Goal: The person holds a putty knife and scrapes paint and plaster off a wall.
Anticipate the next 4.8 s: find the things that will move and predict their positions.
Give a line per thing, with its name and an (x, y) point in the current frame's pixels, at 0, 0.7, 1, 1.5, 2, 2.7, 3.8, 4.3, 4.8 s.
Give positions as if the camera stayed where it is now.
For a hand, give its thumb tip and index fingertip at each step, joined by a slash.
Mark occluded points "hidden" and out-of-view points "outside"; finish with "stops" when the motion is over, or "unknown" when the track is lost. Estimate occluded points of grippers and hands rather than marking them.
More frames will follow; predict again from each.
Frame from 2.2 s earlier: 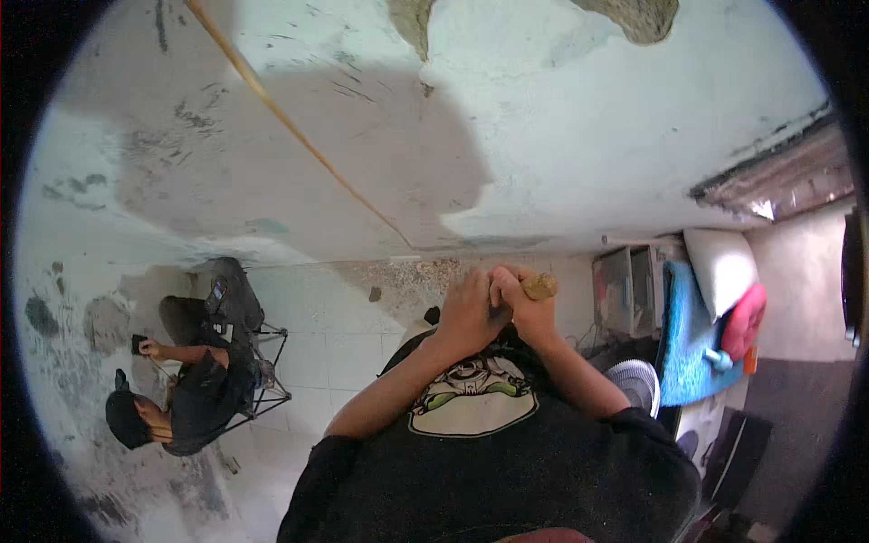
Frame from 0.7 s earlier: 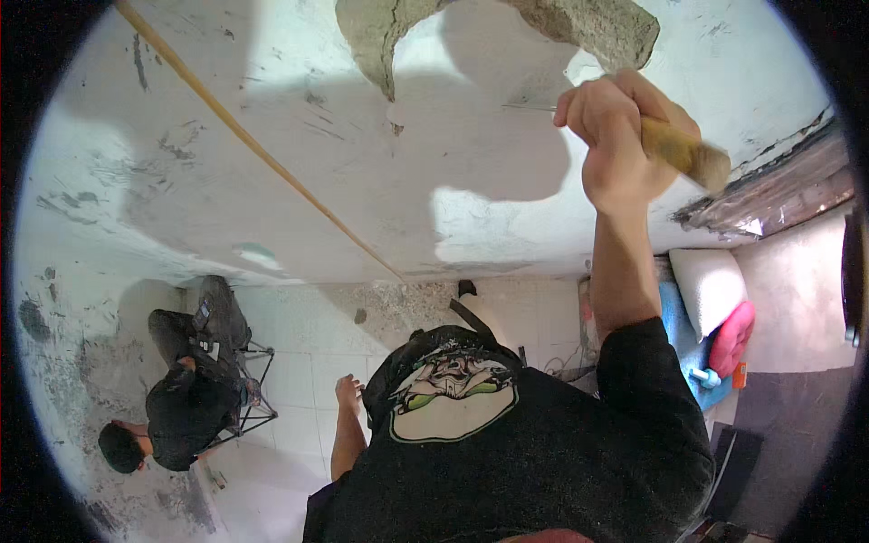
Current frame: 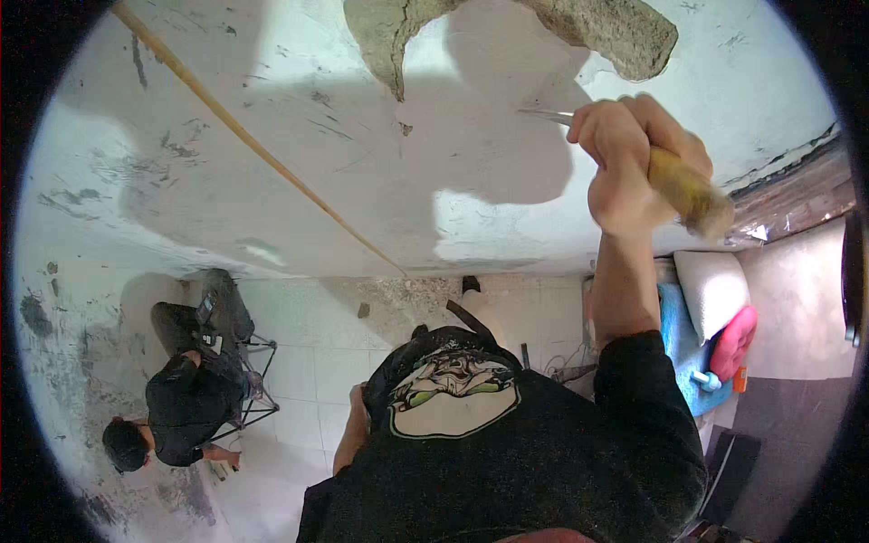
putty knife with wooden handle: (631, 149) (615, 154) (622, 175) (633, 179) (608, 172) (609, 146) (621, 139) (637, 150) (634, 152)
right hand: (632, 124)/(614, 144) (624, 131)/(613, 164) (635, 140)/(623, 174) (625, 145)/(615, 175) (607, 138)/(604, 173) (619, 104)/(620, 163) (803, 266)/(699, 186) (776, 276)/(681, 225) (763, 287)/(663, 223)

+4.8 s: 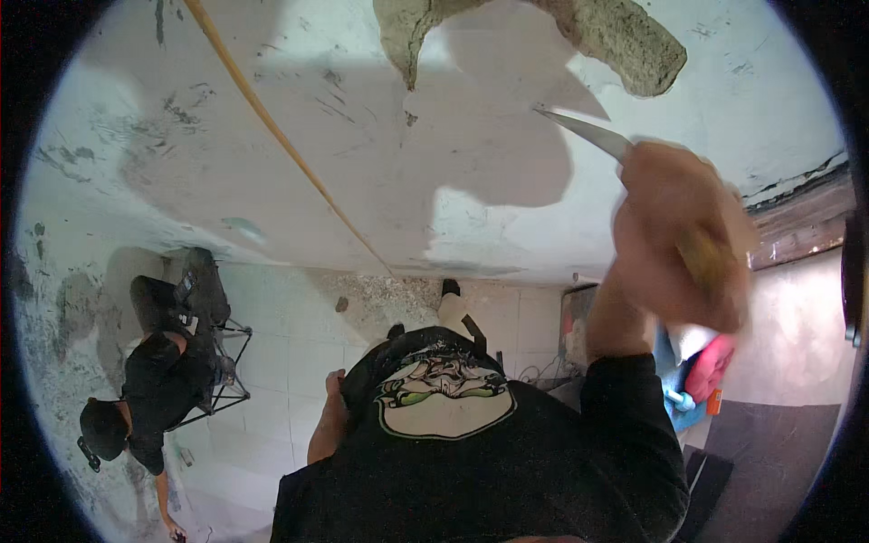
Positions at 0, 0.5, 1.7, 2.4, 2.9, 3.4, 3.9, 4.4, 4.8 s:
putty knife with wooden handle: (645, 170) (693, 197) (631, 166) (660, 211) (648, 192) (590, 173) (661, 212) (601, 167) (621, 183)
right hand: (752, 299)/(662, 237) (768, 288)/(686, 238) (730, 228)/(647, 199) (704, 243)/(652, 231) (753, 345)/(667, 259) (683, 241)/(611, 208) (717, 285)/(631, 221) (699, 228)/(618, 201) (714, 293)/(627, 232)

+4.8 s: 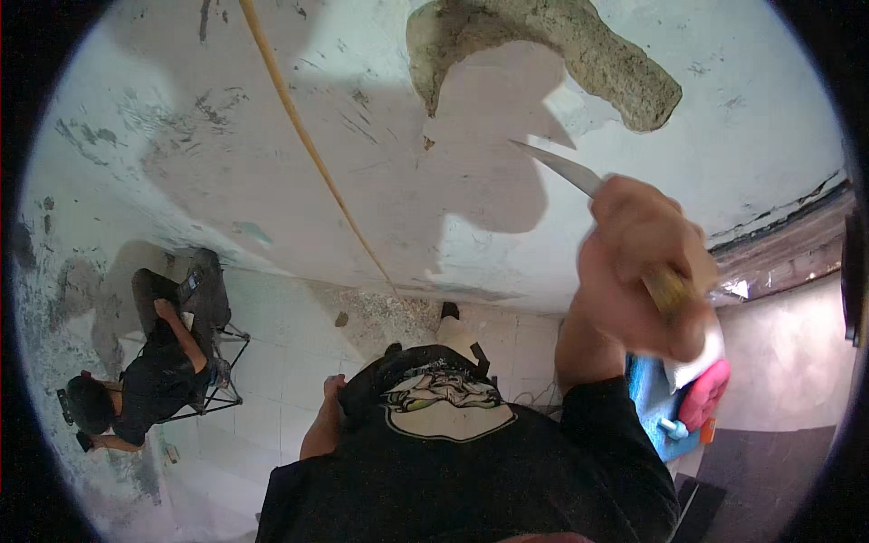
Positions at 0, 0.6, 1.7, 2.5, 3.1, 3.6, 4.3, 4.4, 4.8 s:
putty knife with wooden handle: (611, 208) (605, 201) (567, 190) (552, 237) (570, 228) (553, 238) (463, 157) (492, 162) (514, 211)
left hand: (341, 374)/(342, 378) (346, 373)/(347, 373) (346, 376)/(338, 373) (334, 380)/(339, 378) (342, 395)/(340, 394) (335, 388)/(335, 387) (335, 404)/(335, 408) (331, 399)/(331, 403) (305, 364)/(308, 367)
right hand: (691, 304)/(616, 253) (704, 294)/(623, 244) (686, 320)/(609, 253) (596, 315)/(554, 279) (637, 332)/(583, 291) (590, 291)/(573, 286) (578, 180)/(537, 190) (600, 200)/(557, 207) (575, 259)/(556, 265)

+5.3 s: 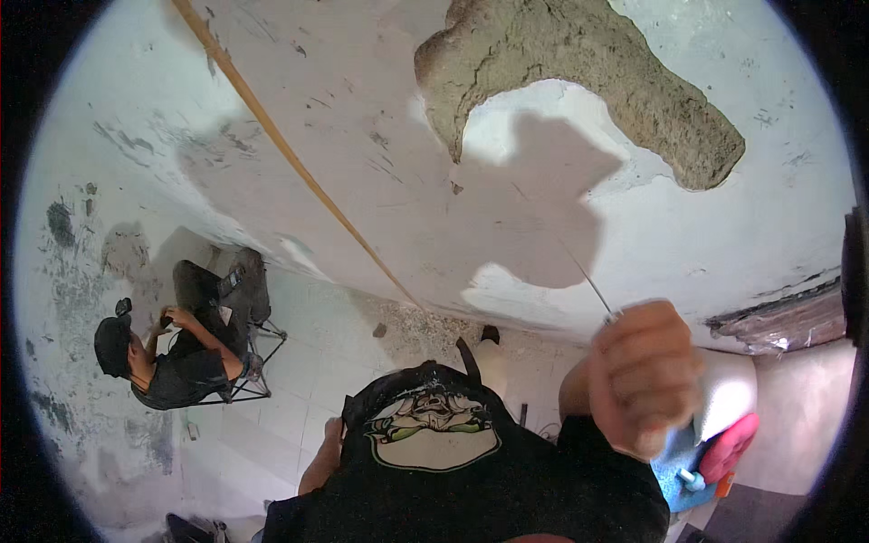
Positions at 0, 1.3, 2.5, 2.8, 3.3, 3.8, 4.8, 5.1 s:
putty knife with wooden handle: (606, 307) (615, 293) (596, 288) (608, 302) (619, 318) (602, 300) (595, 295) (572, 282)
left hand: (347, 418)/(347, 418) (341, 412)/(338, 410) (343, 391)/(345, 389) (346, 403)/(346, 402) (347, 400)/(347, 398) (349, 398)/(349, 393) (358, 392)/(358, 392) (359, 398)/(359, 397)
right hand: (644, 413)/(621, 388) (670, 399)/(643, 384) (640, 401)/(627, 380) (637, 405)/(619, 385) (625, 402)/(625, 385) (624, 408)/(621, 389) (587, 363)/(604, 375) (597, 365)/(610, 368)

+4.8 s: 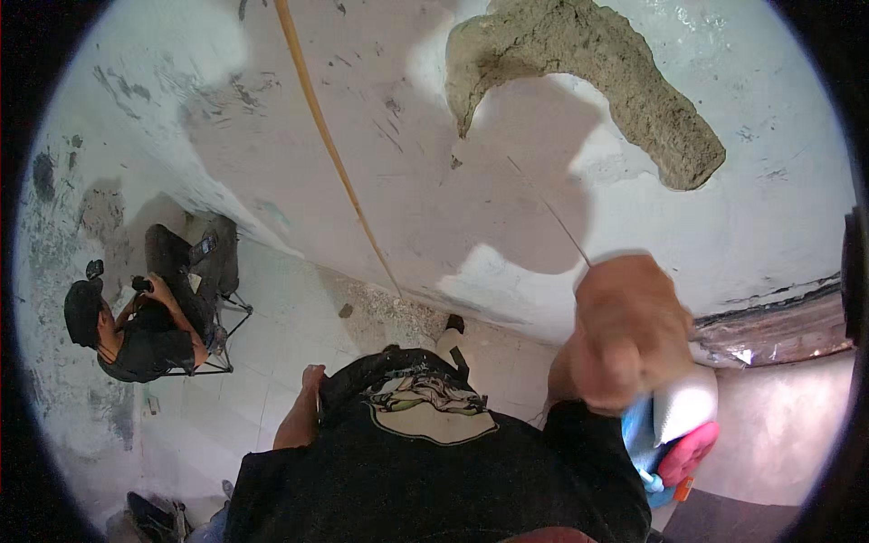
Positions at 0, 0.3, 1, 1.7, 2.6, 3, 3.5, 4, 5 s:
putty knife with wooden handle: (588, 263) (569, 251) (603, 282) (567, 260) (567, 255) (608, 287) (582, 258) (580, 253) (588, 260)
right hand: (581, 319)/(591, 337) (591, 319)/(596, 332) (607, 329)/(610, 341) (575, 297)/(581, 314) (591, 327)/(590, 334) (615, 310)/(606, 325) (610, 288)/(605, 305) (591, 287)/(585, 301) (609, 316)/(603, 322)

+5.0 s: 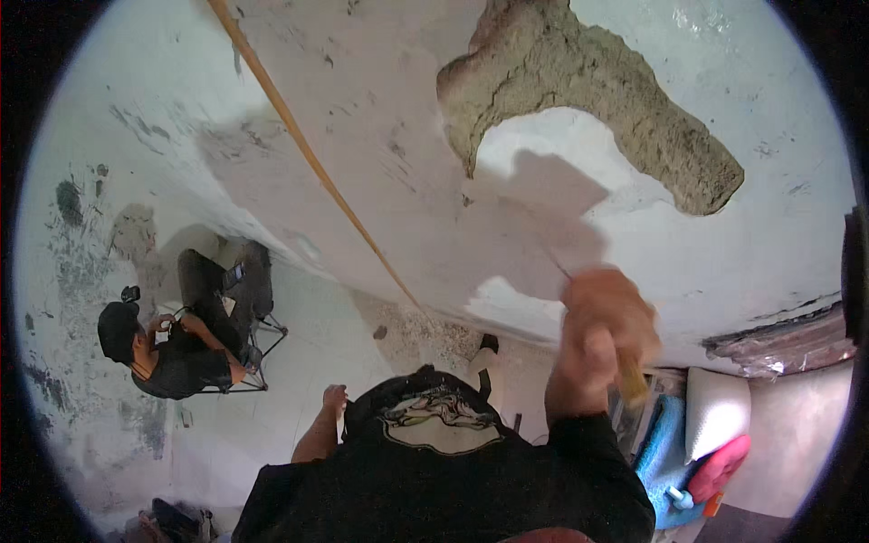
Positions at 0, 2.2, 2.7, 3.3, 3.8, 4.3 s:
putty knife with wooden handle: (581, 293) (492, 350) (466, 364) (432, 368) (386, 314) (413, 267)
left hand: (347, 386)/(349, 387) (356, 378)/(357, 375) (468, 364)/(474, 322) (463, 383)/(469, 365) (343, 286)/(357, 324) (264, 359)/(311, 317)
right hand: (598, 354)/(602, 355) (469, 360)/(481, 352) (448, 368)/(471, 357) (429, 397)/(442, 362) (494, 383)/(502, 367) (472, 407)/(479, 397)

